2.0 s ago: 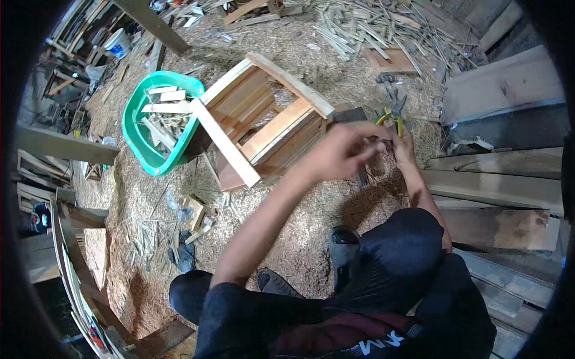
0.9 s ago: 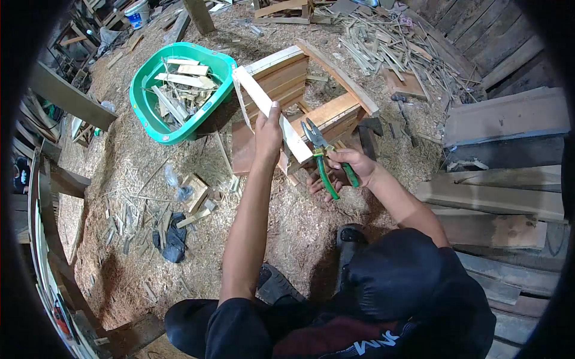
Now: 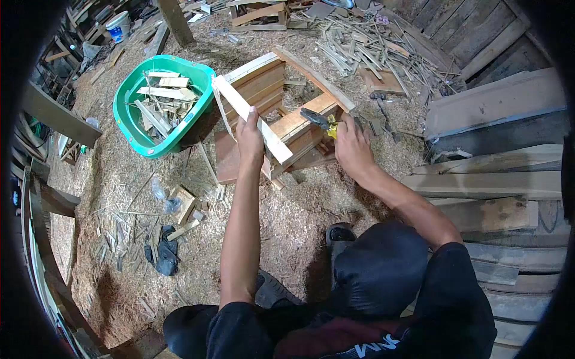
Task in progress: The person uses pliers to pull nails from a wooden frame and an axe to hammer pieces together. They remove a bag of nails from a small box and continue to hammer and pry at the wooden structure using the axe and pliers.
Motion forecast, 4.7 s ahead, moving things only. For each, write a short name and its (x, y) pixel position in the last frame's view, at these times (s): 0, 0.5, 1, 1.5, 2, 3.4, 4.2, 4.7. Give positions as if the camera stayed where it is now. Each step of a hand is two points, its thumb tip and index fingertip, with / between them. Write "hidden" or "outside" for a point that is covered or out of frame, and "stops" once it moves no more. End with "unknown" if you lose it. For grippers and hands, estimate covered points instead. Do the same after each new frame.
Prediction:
right hand: (340, 138)/(342, 131) (339, 149)/(341, 140) (336, 148)/(340, 138) (335, 146)/(339, 140) (323, 145)/(328, 146) (321, 140)/(329, 152) (344, 139)/(348, 130) (334, 139)/(341, 140)

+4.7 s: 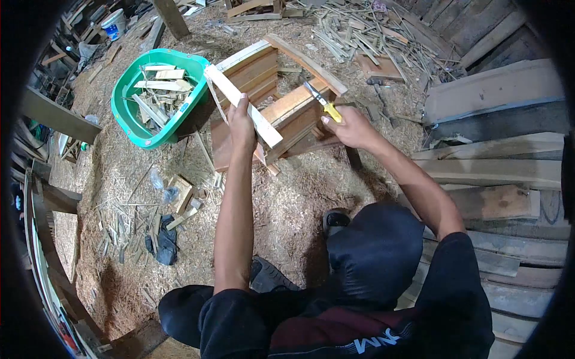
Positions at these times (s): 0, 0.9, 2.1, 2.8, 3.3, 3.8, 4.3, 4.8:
green and yellow pliers: (325, 104) (306, 113) (302, 117) (293, 125) (293, 126) (295, 128) (302, 120) (327, 121)
left hand: (242, 94)/(250, 98) (243, 94)/(250, 96) (243, 94)/(250, 97) (242, 95)/(251, 98) (242, 95)/(250, 97) (241, 95)/(251, 98) (226, 103)/(249, 101) (245, 110)/(262, 116)
right hand: (325, 122)/(333, 123) (321, 123)/(324, 114) (317, 141)/(310, 121) (315, 140)/(315, 132) (311, 139)/(312, 130) (317, 150)/(313, 137) (318, 158)/(295, 132) (338, 159)/(323, 140)

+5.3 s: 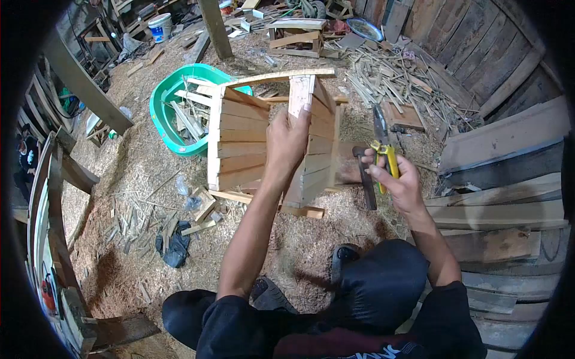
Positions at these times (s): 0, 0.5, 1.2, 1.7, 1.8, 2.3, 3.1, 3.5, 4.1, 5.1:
green and yellow pliers: (384, 146) (345, 131) (345, 143) (342, 141) (342, 143) (344, 141) (350, 137) (345, 137) (352, 140) (346, 150)
slatted wooden frame: (274, 140) (279, 164) (285, 162) (286, 162) (286, 162) (288, 161) (285, 157) stops
left hand: (305, 107)/(300, 121) (325, 157)/(326, 154) (325, 152)/(317, 157) (324, 152)/(318, 154) stops
right hand: (376, 167)/(373, 163) (350, 143)/(352, 137) (354, 156)/(358, 150) (353, 153)/(356, 147) (350, 158)/(354, 153) (347, 152)/(361, 151) (351, 151)/(354, 151) (352, 155)/(355, 153) (350, 154)/(358, 155) (345, 158)/(343, 167)

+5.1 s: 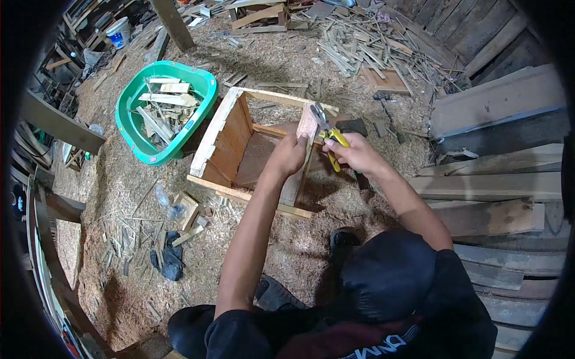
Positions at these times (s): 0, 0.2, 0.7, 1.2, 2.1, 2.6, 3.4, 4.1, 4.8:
green and yellow pliers: (328, 132) (336, 125) (326, 119) (329, 115) (329, 111) (327, 112) (326, 116) (346, 103) (329, 160)
left hand: (305, 134)/(298, 136) (305, 136)/(297, 139) (304, 136)/(295, 143) (306, 133)/(296, 132) (305, 137)/(297, 140) (305, 135)/(297, 133) (307, 138)/(298, 140) (304, 130)/(299, 132) (280, 206)/(268, 188)
right hand: (327, 142)/(327, 152) (332, 136)/(336, 143) (336, 139)/(342, 128) (340, 129)/(343, 125) (345, 127)/(346, 119) (339, 130)/(344, 126) (341, 129)/(345, 116) (349, 108)/(338, 113) (331, 171)/(322, 165)

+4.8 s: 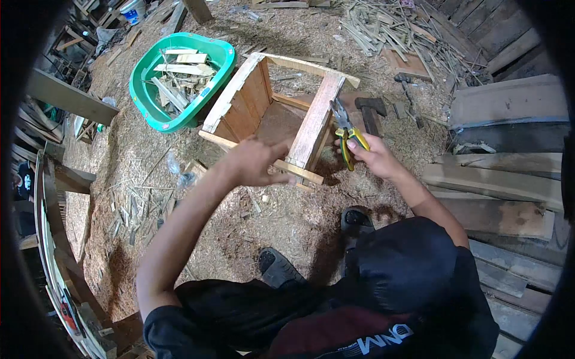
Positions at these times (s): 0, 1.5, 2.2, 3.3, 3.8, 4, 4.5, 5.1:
green and yellow pliers: (347, 132) (324, 96) (348, 75) (394, 13) (339, 70) (322, 66) (312, 63) (325, 73)
slatted wooden frame: (277, 118) (279, 145) (281, 142) (280, 88) (276, 94) (276, 91) (275, 97) (276, 100)
left hand: (294, 175)/(283, 156) (284, 69)/(273, 88) (283, 72)/(269, 85) (229, 82)/(219, 91) (234, 77)/(223, 92) (235, 74)/(226, 90) (242, 77)/(233, 92) (242, 92)/(243, 98)
right hand: (348, 143)/(339, 137) (342, 99)/(330, 78) (343, 86)/(339, 88) (401, 28)/(379, 25) (347, 94)/(348, 80) (337, 88)/(341, 63) (335, 79)/(339, 46) (346, 95)/(348, 80)

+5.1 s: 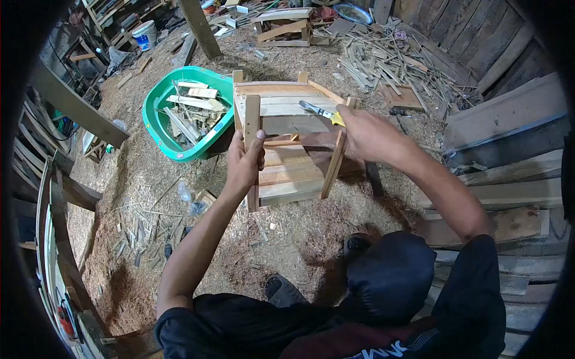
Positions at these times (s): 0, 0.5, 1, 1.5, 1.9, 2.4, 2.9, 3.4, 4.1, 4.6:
green and yellow pliers: (329, 115) (344, 120) (345, 116) (336, 125) (352, 134) (338, 108) (324, 105) (319, 97) (309, 118) (311, 132)
left hand: (261, 131)/(260, 135) (259, 137)/(257, 138) (258, 133)/(256, 133) (260, 133)/(258, 128) (261, 126)/(260, 123) (262, 108)/(261, 117) (264, 101)/(260, 106) (268, 97)/(262, 105) (255, 116)/(254, 124) (259, 127)/(258, 129)
right hand: (346, 133)/(347, 120) (347, 133)/(341, 130) (362, 129)/(362, 122) (365, 130)/(348, 115) (372, 138)/(354, 124) (348, 121)/(352, 118) (342, 126)/(345, 112) (330, 115)/(331, 102) (317, 135)/(302, 119) (319, 143)/(291, 139)

